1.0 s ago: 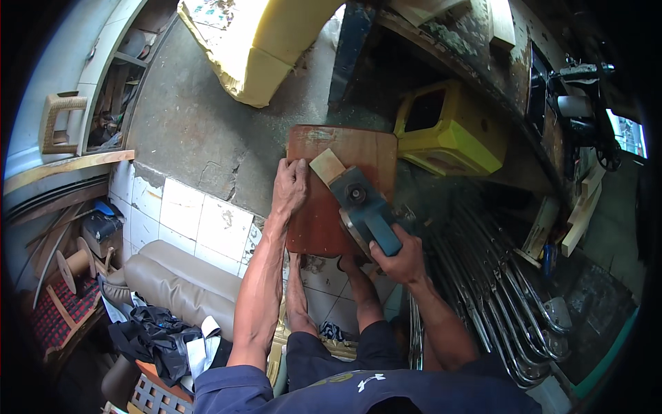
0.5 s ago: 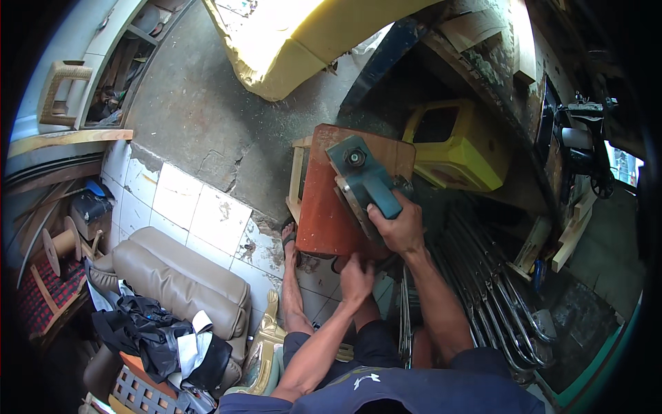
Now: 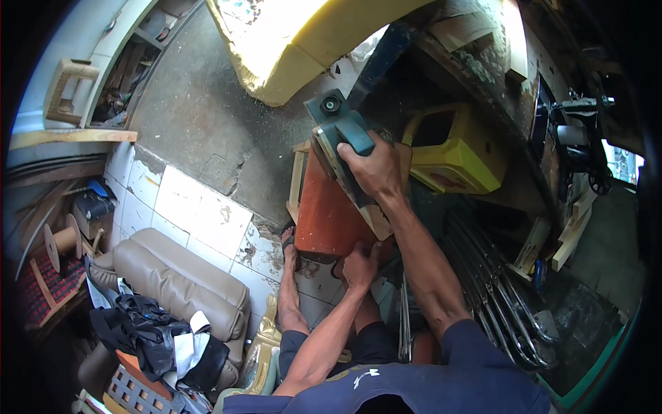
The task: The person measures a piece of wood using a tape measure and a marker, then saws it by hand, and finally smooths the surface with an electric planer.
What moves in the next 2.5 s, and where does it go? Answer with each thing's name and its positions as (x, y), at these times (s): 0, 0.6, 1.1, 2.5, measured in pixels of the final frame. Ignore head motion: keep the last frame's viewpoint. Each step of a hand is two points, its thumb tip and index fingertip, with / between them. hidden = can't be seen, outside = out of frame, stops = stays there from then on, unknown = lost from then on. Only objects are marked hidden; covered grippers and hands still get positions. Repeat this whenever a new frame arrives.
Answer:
teal electric planer: (340, 128) (439, 239) (394, 252) (436, 196)
short pale wooden strip: (369, 210) (356, 189) (354, 186) (361, 189)
left hand: (376, 244)/(367, 248) (343, 160)/(322, 145) (330, 153)/(324, 141) (334, 172)/(343, 148)
right hand: (347, 147)/(357, 143) (440, 271)/(445, 259) (401, 281)/(409, 272) (451, 217)/(452, 212)

